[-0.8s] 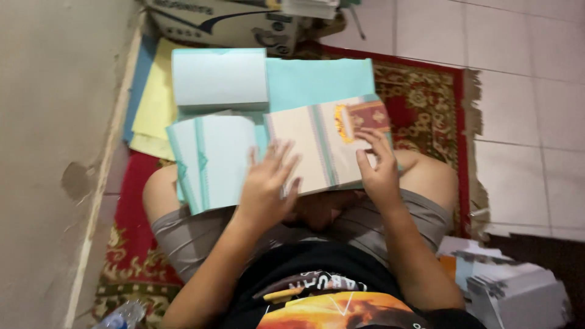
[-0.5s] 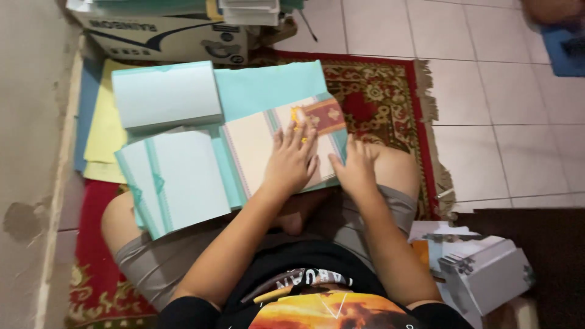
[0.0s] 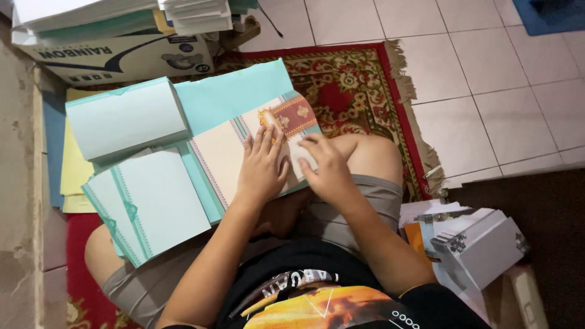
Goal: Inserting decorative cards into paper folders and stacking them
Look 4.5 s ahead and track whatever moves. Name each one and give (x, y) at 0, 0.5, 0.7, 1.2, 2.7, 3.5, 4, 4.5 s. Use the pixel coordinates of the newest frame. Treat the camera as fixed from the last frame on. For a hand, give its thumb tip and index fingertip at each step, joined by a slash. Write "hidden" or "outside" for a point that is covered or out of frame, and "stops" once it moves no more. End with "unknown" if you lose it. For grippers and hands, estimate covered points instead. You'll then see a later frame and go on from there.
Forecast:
left hand: (288, 160)/(282, 133) (287, 160)/(283, 132) (287, 161)/(283, 131) (289, 160)/(287, 133) (285, 151)/(287, 117) (286, 150)/(289, 118) (291, 148)/(285, 127) (292, 146)/(281, 121)
right hand: (299, 160)/(296, 142) (313, 149)/(316, 128) (294, 164)/(292, 140) (315, 152)/(316, 135) (302, 155)/(302, 137) (311, 151)/(311, 135) (312, 157)/(296, 140) (312, 153)/(296, 127)

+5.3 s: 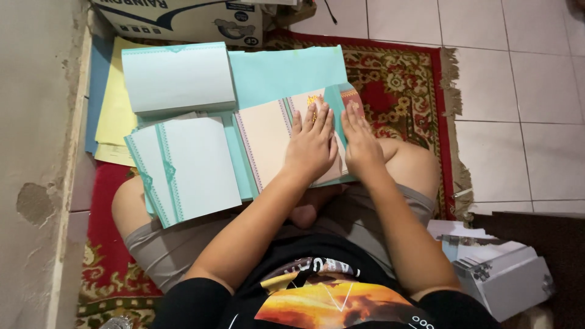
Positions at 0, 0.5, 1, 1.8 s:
right hand: (352, 142)/(342, 112) (354, 154)/(344, 124) (342, 120)/(335, 94) (342, 147)/(347, 118)

